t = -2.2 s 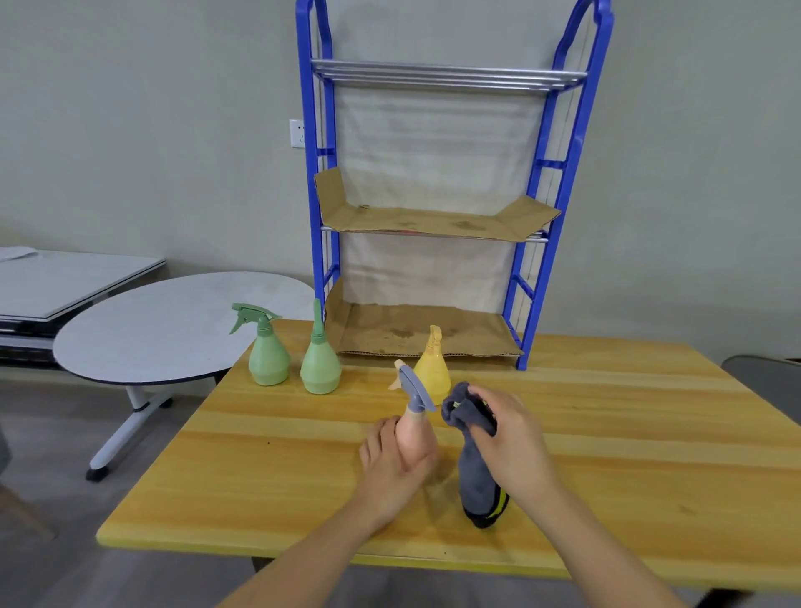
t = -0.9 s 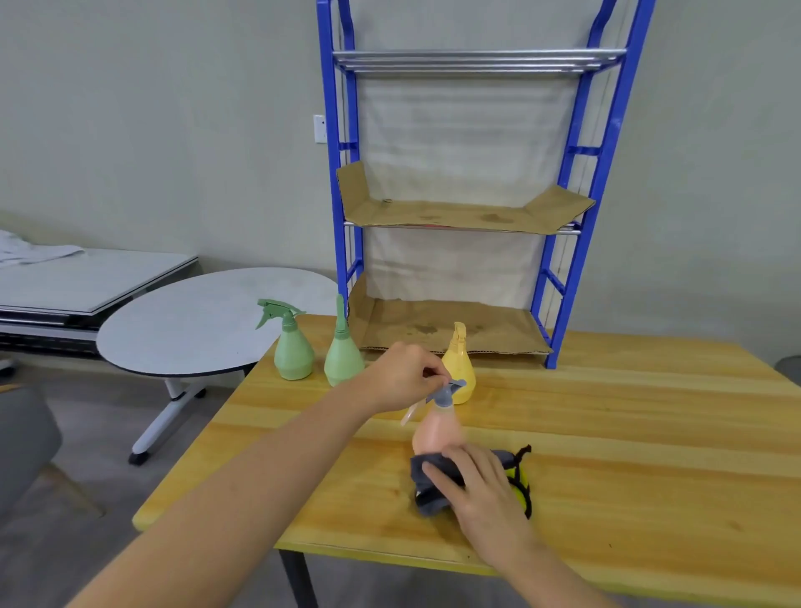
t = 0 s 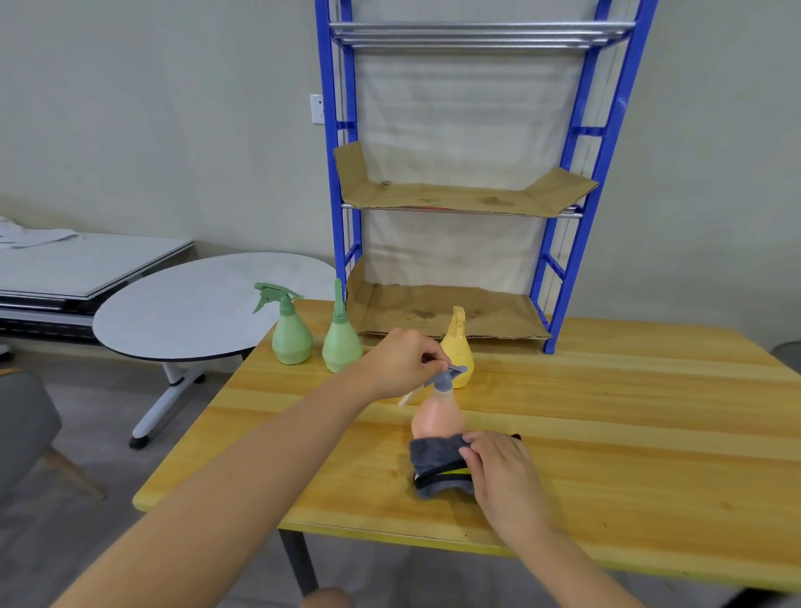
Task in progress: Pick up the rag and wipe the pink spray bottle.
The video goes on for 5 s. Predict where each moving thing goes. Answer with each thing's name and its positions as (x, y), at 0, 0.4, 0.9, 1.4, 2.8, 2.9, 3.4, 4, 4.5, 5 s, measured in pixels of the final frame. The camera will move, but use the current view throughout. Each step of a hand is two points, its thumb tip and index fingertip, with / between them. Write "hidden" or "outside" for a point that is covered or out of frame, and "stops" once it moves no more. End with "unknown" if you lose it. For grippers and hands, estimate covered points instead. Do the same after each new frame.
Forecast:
pink spray bottle: (438, 415) (438, 413) (440, 398) (436, 408) (427, 404) (416, 416) (416, 431) (433, 367) (421, 424) (436, 416)
gray and yellow rag: (446, 465) (443, 465) (422, 432) (424, 453) (446, 443) (455, 427) (432, 422) (421, 429) (448, 428) (455, 481)
left hand: (439, 361)/(448, 367) (440, 358)/(448, 365) (440, 357)/(446, 366) (439, 359)/(447, 367) (432, 354)/(440, 362) (424, 355)/(441, 359) (423, 361)/(440, 357) (419, 358)/(437, 356) (423, 358)/(426, 372) (425, 358)/(429, 371)
right hand: (469, 444)/(468, 451) (449, 497)/(442, 454) (436, 443)/(426, 426) (442, 455)/(431, 451) (461, 467)/(447, 436) (460, 438)/(455, 402) (440, 424)/(433, 386) (429, 425)/(418, 391) (450, 422)/(445, 387) (441, 499)/(437, 454)

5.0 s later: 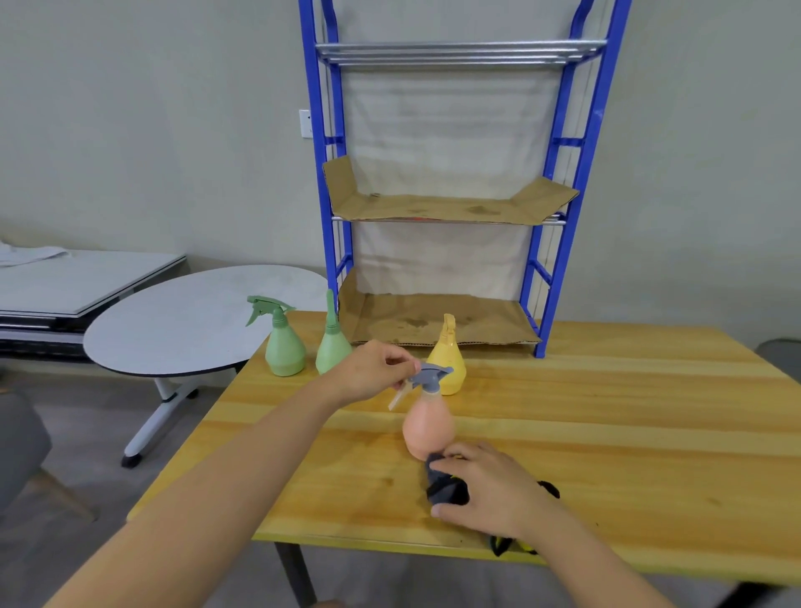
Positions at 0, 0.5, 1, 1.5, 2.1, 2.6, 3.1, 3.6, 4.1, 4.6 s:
pink spray bottle: (428, 422) (425, 426) (428, 423) (435, 424) (436, 422) (437, 410) (411, 381) (407, 393) (404, 396) (401, 387)
gray and yellow rag: (449, 486) (464, 441) (455, 424) (459, 403) (512, 432) (498, 473) (450, 477) (462, 470) (460, 467) (446, 470)
left hand: (416, 366)/(421, 378) (420, 364)/(420, 377) (420, 364)/(418, 386) (424, 394)/(412, 393) (432, 465)/(407, 415) (459, 443)/(436, 401) (433, 397)/(418, 377) (427, 402)/(409, 392) (400, 404)/(407, 393) (420, 399)/(411, 388)
right hand: (435, 504)/(431, 461) (459, 410)/(456, 381) (459, 395)/(456, 376) (442, 359)/(430, 345) (506, 386)/(504, 366) (491, 431)/(486, 410) (445, 444)/(439, 418) (458, 429)/(456, 403) (462, 420)/(459, 397) (443, 438)/(437, 414)

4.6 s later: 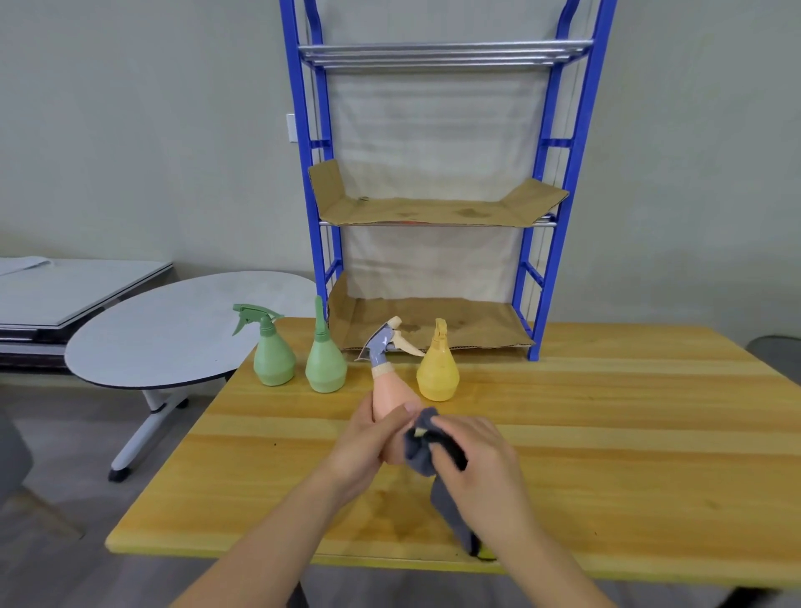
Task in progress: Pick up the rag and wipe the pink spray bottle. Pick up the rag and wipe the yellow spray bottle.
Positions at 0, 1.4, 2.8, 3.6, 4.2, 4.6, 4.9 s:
pink spray bottle: (392, 396) (394, 395) (391, 405) (362, 408) (249, 400) (252, 387) (251, 388)
gray and yellow rag: (439, 483) (441, 482) (428, 491) (420, 498) (354, 473) (355, 469) (385, 459)
left hand: (411, 408)/(403, 396) (403, 408)/(396, 389) (374, 382)/(387, 395) (349, 388)/(356, 393) (260, 405)/(232, 383) (263, 403)/(224, 377) (296, 395)/(283, 384)
right hand: (435, 449)/(429, 424) (433, 449)/(424, 424) (435, 453)/(435, 433) (415, 448)/(410, 429) (341, 434)/(338, 414) (346, 429)/(343, 409) (383, 412)/(384, 393)

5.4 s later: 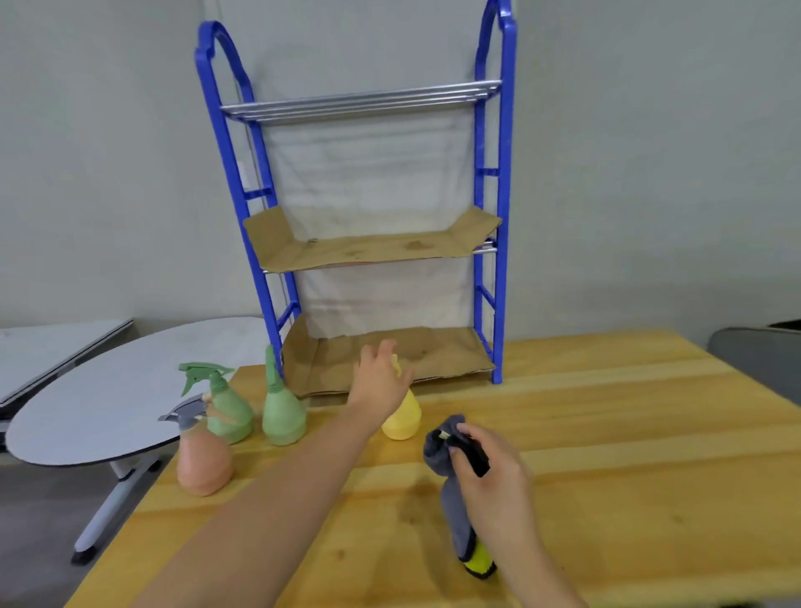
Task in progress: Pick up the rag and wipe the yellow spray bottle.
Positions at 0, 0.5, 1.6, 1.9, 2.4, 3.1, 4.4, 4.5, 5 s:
yellow spray bottle: (402, 411) (397, 448) (386, 449) (386, 467) (388, 469) (389, 457) (385, 476) stops
gray and yellow rag: (456, 495) (459, 524) (377, 502) (428, 512) (400, 532) (388, 487) (428, 528) (423, 526) (420, 536)
left hand: (412, 367)/(394, 348) (387, 395)/(388, 389) (374, 423)/(377, 422) stops
right hand: (453, 453)/(455, 429) (449, 480)/(442, 460) (384, 526)/(373, 518) (383, 548)/(378, 547) (401, 573)/(378, 545) (407, 500)/(395, 494) (431, 508)/(406, 474) (427, 519)/(406, 486) (437, 546)/(409, 516)

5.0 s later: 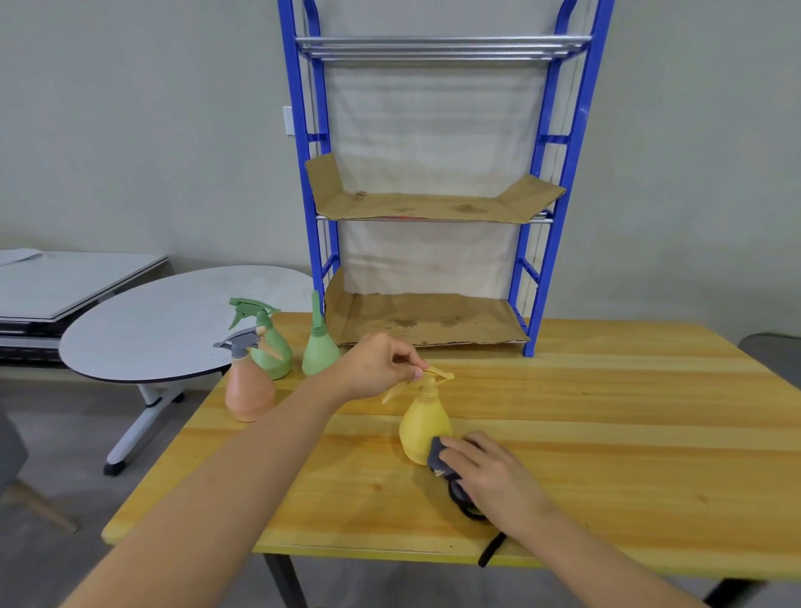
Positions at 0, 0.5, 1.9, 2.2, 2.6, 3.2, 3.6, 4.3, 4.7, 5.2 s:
yellow spray bottle: (424, 422) (423, 424) (409, 423) (409, 423) (407, 433) (420, 431) (422, 433) (417, 431) (422, 429) (409, 441)
gray and yellow rag: (454, 480) (468, 482) (423, 439) (425, 438) (422, 458) (453, 459) (462, 414) (460, 422) (485, 458) (467, 487)
left hand: (422, 371)/(426, 372) (422, 372)/(426, 373) (418, 368)/(426, 374) (419, 369)/(427, 377) (416, 371)/(421, 380) (416, 375)/(421, 386) (423, 411)/(406, 368) (418, 391)/(407, 386) (412, 376)/(423, 361) (430, 387)/(437, 363)
right hand: (469, 491)/(446, 461) (466, 470)/(446, 444) (430, 424)/(432, 387) (435, 423)/(436, 384) (426, 430)/(420, 393) (458, 419)/(459, 393) (451, 368)/(442, 342) (457, 375)/(446, 367) (478, 419)/(463, 399) (455, 460)/(437, 436)

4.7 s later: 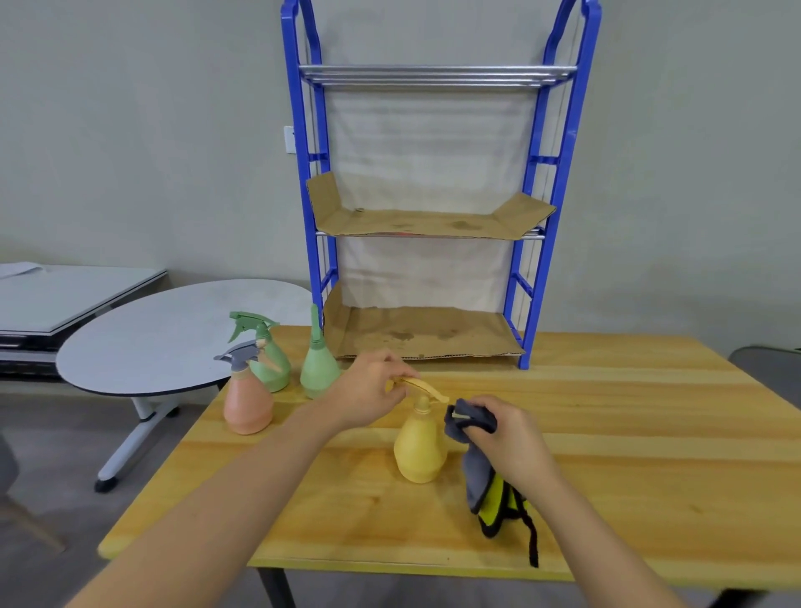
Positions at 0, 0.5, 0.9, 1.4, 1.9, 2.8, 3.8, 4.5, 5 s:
yellow spray bottle: (419, 440) (406, 452) (411, 440) (406, 440) (407, 439) (405, 438) (396, 441) (396, 441) (403, 444)
gray and yellow rag: (481, 469) (463, 497) (454, 490) (402, 448) (425, 486) (436, 468) (404, 463) (422, 478) (431, 443)
left hand: (409, 388)/(420, 373) (426, 399)/(433, 375) (425, 398)/(414, 401) (423, 396)/(419, 398) (411, 388)/(415, 392) (412, 381)/(416, 375) (408, 382)/(413, 384) (414, 385)/(416, 387) (418, 383)/(408, 402)
right hand: (474, 430)/(459, 410) (451, 471)/(434, 447) (409, 510)/(395, 501) (419, 481)/(395, 447) (434, 510)/(417, 495) (444, 429)/(442, 419) (410, 465)/(389, 434) (425, 472)/(410, 434) (440, 420)/(444, 390)

